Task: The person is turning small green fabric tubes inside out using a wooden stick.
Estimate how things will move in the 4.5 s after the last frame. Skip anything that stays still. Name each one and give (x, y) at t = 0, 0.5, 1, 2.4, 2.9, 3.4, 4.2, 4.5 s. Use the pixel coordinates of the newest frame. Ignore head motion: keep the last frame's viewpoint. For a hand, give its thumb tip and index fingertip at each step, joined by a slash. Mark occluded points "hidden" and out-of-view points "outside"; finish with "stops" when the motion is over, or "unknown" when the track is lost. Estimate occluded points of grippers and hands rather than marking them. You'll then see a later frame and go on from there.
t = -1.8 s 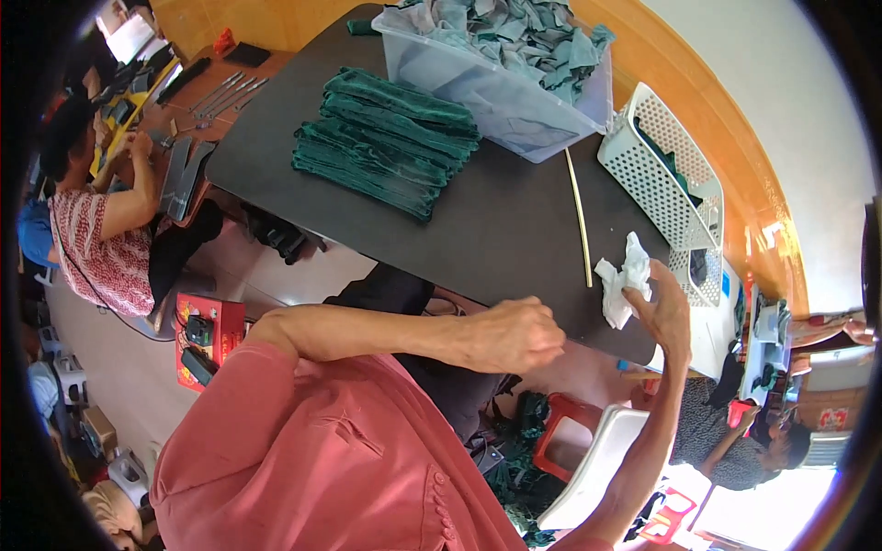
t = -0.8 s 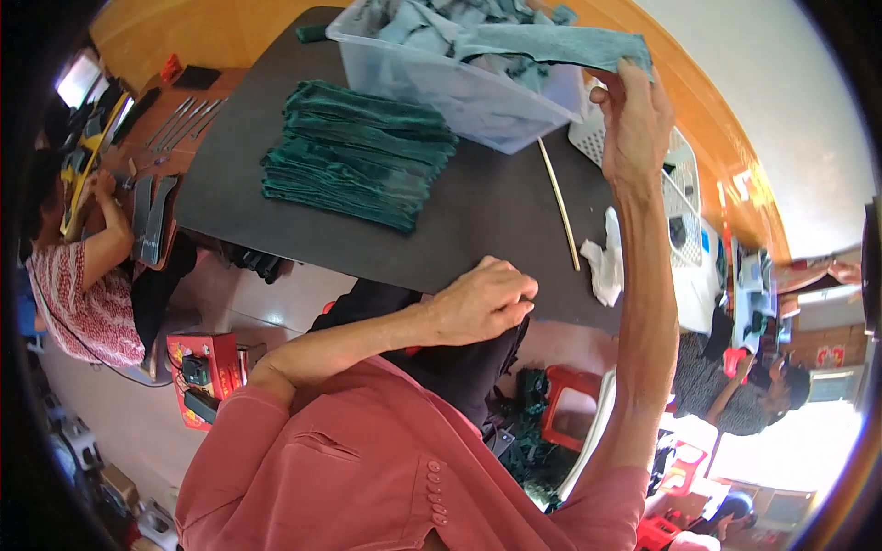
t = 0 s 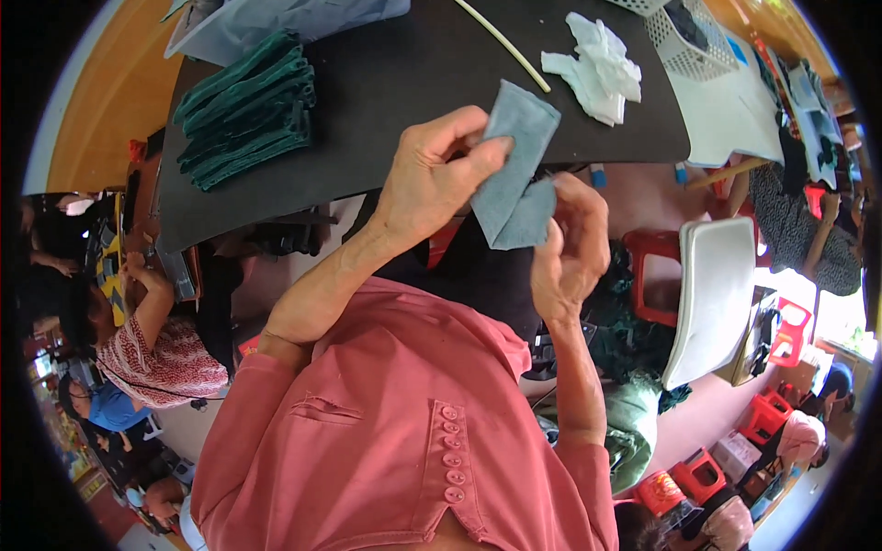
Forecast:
green fabric tube with gray-blue reverse side: (514, 165) (487, 175) (517, 213) (478, 207) (484, 208) (481, 200) (469, 219) (471, 222)
left hand: (505, 146)/(491, 160) (478, 192)/(457, 198) (481, 248)/(478, 244) (464, 221)/(461, 228) (453, 232)/(453, 234) (453, 231)/(456, 227) (477, 237)/(460, 248) (490, 241)/(456, 250)
right hand: (540, 221)/(560, 188) (574, 208)/(566, 192) (529, 213)/(524, 218) (474, 227)/(467, 232) (476, 225)/(467, 231) (465, 229)/(471, 236) (474, 207)/(479, 213) (480, 197)/(489, 178)

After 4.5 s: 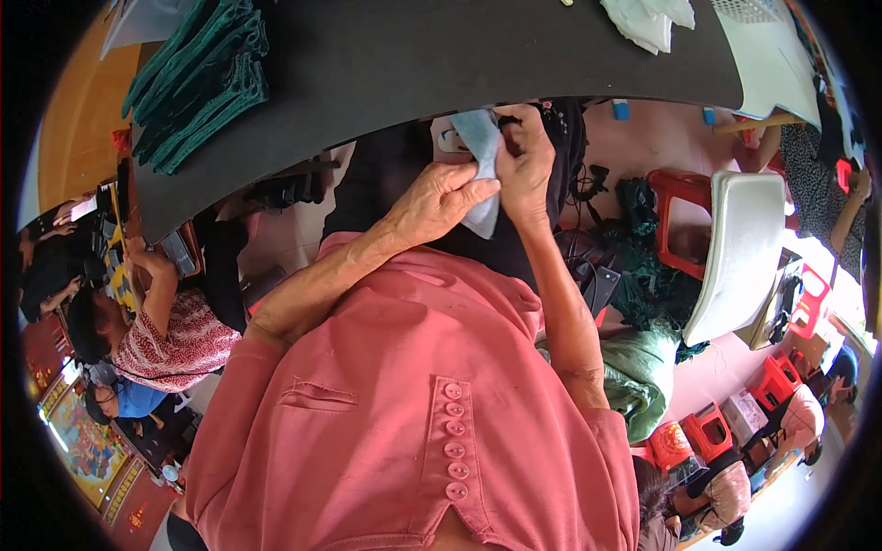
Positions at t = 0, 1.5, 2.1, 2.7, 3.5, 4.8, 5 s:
green fabric tube with gray-blue reverse side: (481, 165) (484, 172) (484, 178) (495, 174) (491, 175) (487, 180) (487, 182)
left hand: (503, 188)/(464, 199) (480, 163)/(481, 173) (483, 149)/(490, 149) (493, 167)/(492, 173) (489, 160)/(479, 180) (486, 167)/(485, 177) (488, 171)/(482, 176)
right hand: (490, 135)/(500, 112) (487, 161)/(496, 155) (490, 159)/(504, 163) (490, 164)/(510, 168) stops

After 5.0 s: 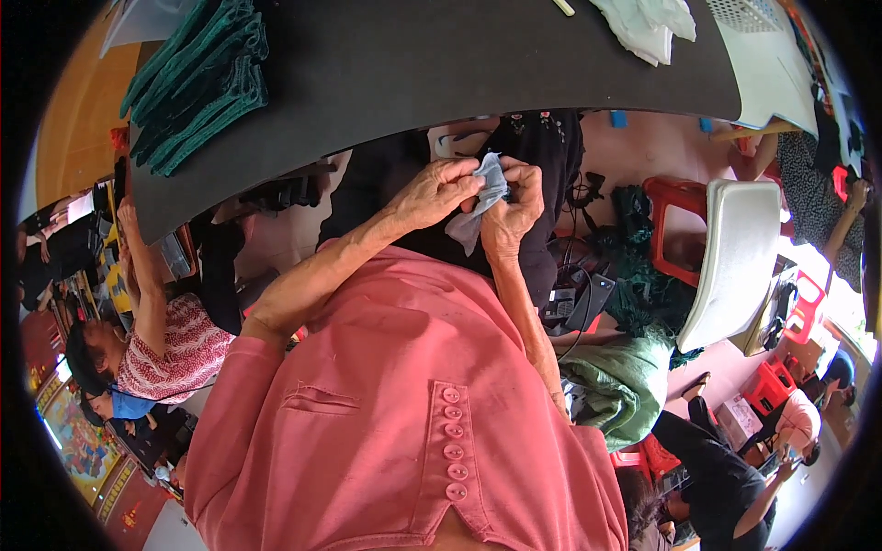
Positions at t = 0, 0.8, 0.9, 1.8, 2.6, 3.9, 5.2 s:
green fabric tube with gray-blue reverse side: (484, 190) (479, 190) (480, 189) (496, 173) (505, 183) (485, 187) (487, 190)
left hand: (485, 179)/(479, 184) (464, 171)/(464, 168) (462, 171)/(463, 169) (474, 182)/(477, 173) (489, 182)/(492, 179) (471, 184)/(465, 185) (469, 198)/(489, 170)
right hand: (484, 173)/(504, 178) (480, 176)/(492, 149) (482, 175)/(492, 151) (492, 177)/(502, 164) (499, 190)/(511, 180) (490, 196)/(479, 193) (541, 178)/(478, 185)

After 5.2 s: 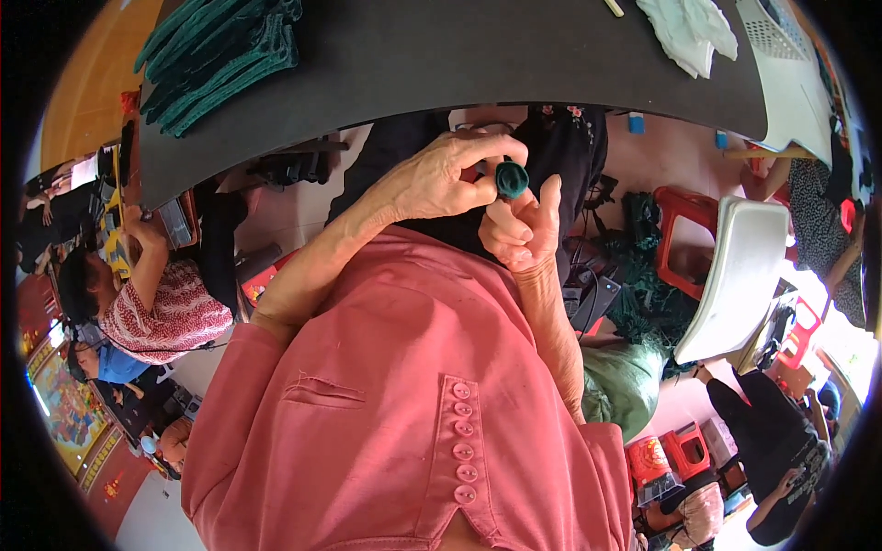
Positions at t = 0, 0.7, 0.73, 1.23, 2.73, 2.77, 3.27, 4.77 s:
green fabric tube with gray-blue reverse side: (511, 179) (519, 193) (520, 194) (488, 181) (504, 177) (505, 177) (507, 158) (520, 168)
left hand: (492, 186)/(515, 159) (486, 191)/(493, 187) (485, 193)/(492, 189) (468, 168)/(483, 174) (491, 185)/(495, 178) (495, 188)/(498, 180) (504, 172)/(512, 170) (518, 138)/(523, 160)
right hand: (565, 173)/(503, 173) (507, 217)/(496, 248) (506, 220)/(496, 251) (545, 219)/(546, 179) (506, 182)/(512, 176) (507, 181)/(514, 175) (519, 163)/(516, 146) (518, 153)/(547, 134)

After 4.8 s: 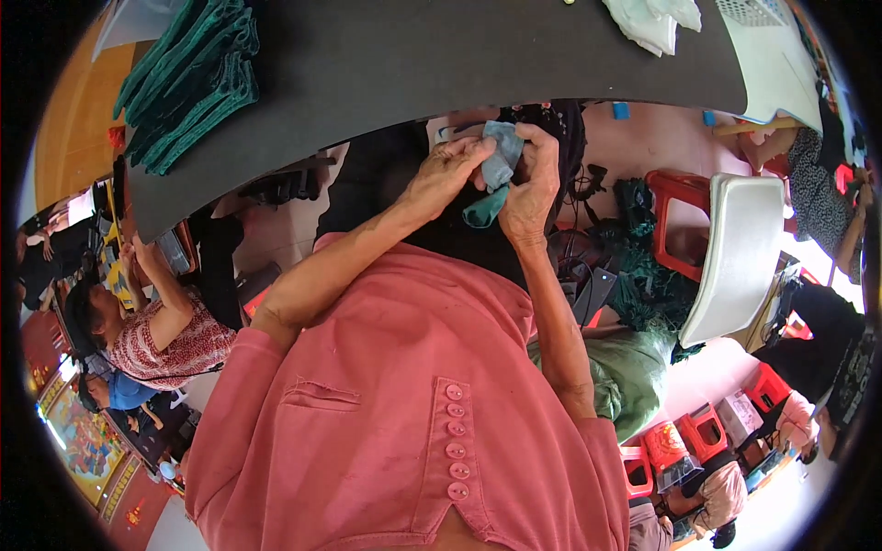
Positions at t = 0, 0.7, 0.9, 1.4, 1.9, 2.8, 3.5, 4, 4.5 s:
green fabric tube with gray-blue reverse side: (496, 168) (506, 169) (505, 173) (496, 176) (497, 175) (502, 144) (503, 157) (509, 146) (497, 169)
left hand: (490, 138)/(499, 159) (502, 170)/(491, 187) (500, 164)/(495, 182) (491, 158)/(489, 176) (496, 149)/(496, 158) (491, 157)/(493, 141) (491, 172)/(496, 162) (491, 158)/(507, 140) (479, 181)/(495, 148)
right hand: (493, 153)/(520, 131) (512, 153)/(518, 130) (505, 157)/(511, 139) (504, 166)/(508, 146) (506, 164)/(514, 139) (513, 151)/(511, 124) (508, 159)/(515, 132) (508, 150)/(522, 134) (496, 175)/(505, 152)

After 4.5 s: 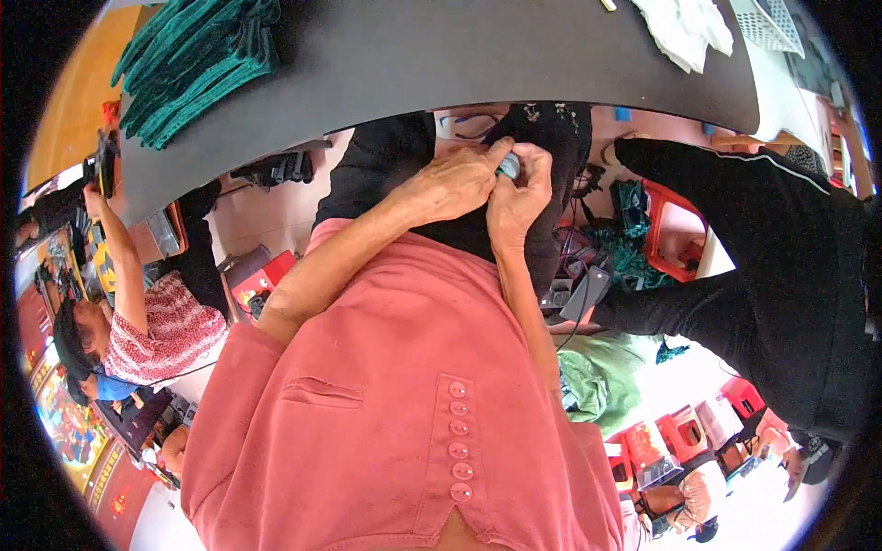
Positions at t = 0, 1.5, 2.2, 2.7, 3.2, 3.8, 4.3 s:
green fabric tube with gray-blue reverse side: (509, 165) (496, 170) (498, 161) (497, 150) (490, 154) (489, 157) (486, 149)
left hand: (489, 176)/(507, 144) (486, 160)/(509, 147) (488, 156)/(494, 149) (487, 150)/(494, 149) (480, 151)/(489, 147) (479, 156)/(494, 131) (476, 154)/(489, 126)
right hand: (506, 171)/(518, 149) (506, 175)/(517, 153) (515, 166)/(522, 152) (512, 158)/(516, 150) (503, 157)/(501, 147) (501, 153)/(494, 148) (500, 162)/(497, 144)

